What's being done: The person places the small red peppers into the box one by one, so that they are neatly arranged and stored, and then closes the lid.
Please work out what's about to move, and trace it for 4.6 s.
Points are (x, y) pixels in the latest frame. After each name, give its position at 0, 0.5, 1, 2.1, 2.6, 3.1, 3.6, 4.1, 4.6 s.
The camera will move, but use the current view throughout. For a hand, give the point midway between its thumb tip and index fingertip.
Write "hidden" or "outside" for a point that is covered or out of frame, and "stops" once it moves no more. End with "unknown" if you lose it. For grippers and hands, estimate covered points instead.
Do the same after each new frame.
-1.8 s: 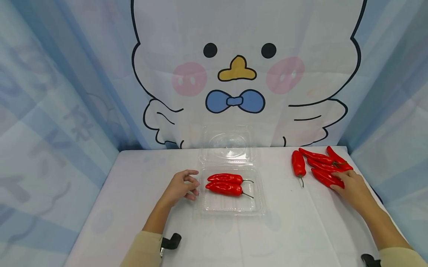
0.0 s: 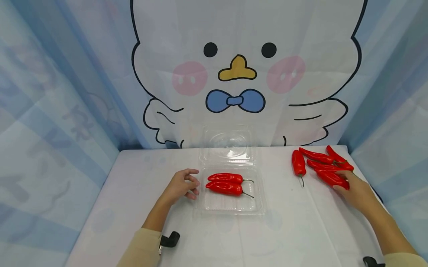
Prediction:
red chili pepper: (333, 179) (334, 175) (324, 171) (285, 170) (267, 173) (254, 175) (242, 180) (233, 185) (229, 188)
right hand: (335, 181) (334, 178) (325, 176) (290, 174) (272, 176) (259, 178) (247, 182) (239, 186) (234, 191)

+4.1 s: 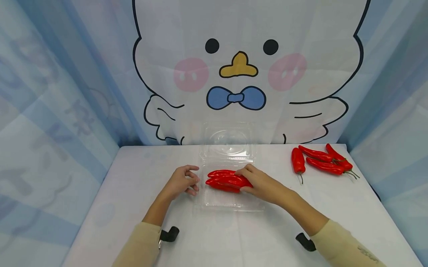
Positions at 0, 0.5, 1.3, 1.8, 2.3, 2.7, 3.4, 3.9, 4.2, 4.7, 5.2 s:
red chili pepper: (233, 182) (228, 185) (223, 191) stops
right hand: (239, 183) (234, 188) (228, 194) (227, 194) (227, 194) (228, 194) (229, 195) (228, 194) (228, 194) (227, 194) (232, 189)

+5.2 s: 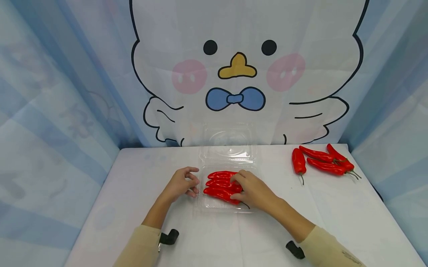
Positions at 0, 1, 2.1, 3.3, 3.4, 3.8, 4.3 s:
right hand: (232, 190) (265, 170) (291, 159) (295, 164) stops

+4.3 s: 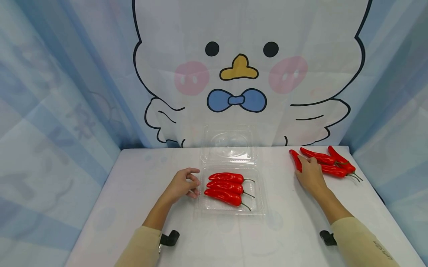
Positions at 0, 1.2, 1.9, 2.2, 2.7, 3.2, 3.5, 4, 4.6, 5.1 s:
red chili pepper: (297, 161) (299, 163) (298, 160) (289, 161) (275, 165) (261, 168) (254, 173) (244, 179) (233, 189) (227, 194)
right hand: (297, 165) (300, 166) (301, 164) (293, 166) (279, 169) (267, 172) (260, 176) (250, 182) (238, 190) (233, 195)

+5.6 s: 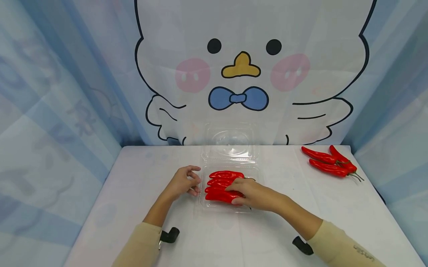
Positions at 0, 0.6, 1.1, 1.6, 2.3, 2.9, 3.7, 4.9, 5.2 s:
right hand: (230, 197) (226, 202) (226, 202) (228, 202) (228, 201) (230, 201) (231, 201) (268, 180) (284, 174)

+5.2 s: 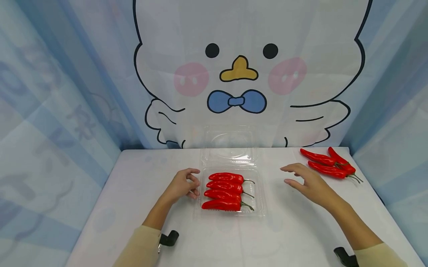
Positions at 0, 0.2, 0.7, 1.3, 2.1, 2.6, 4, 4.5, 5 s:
right hand: (283, 176) (291, 173) (311, 167) (325, 167) (329, 170) (327, 171) (325, 174) stops

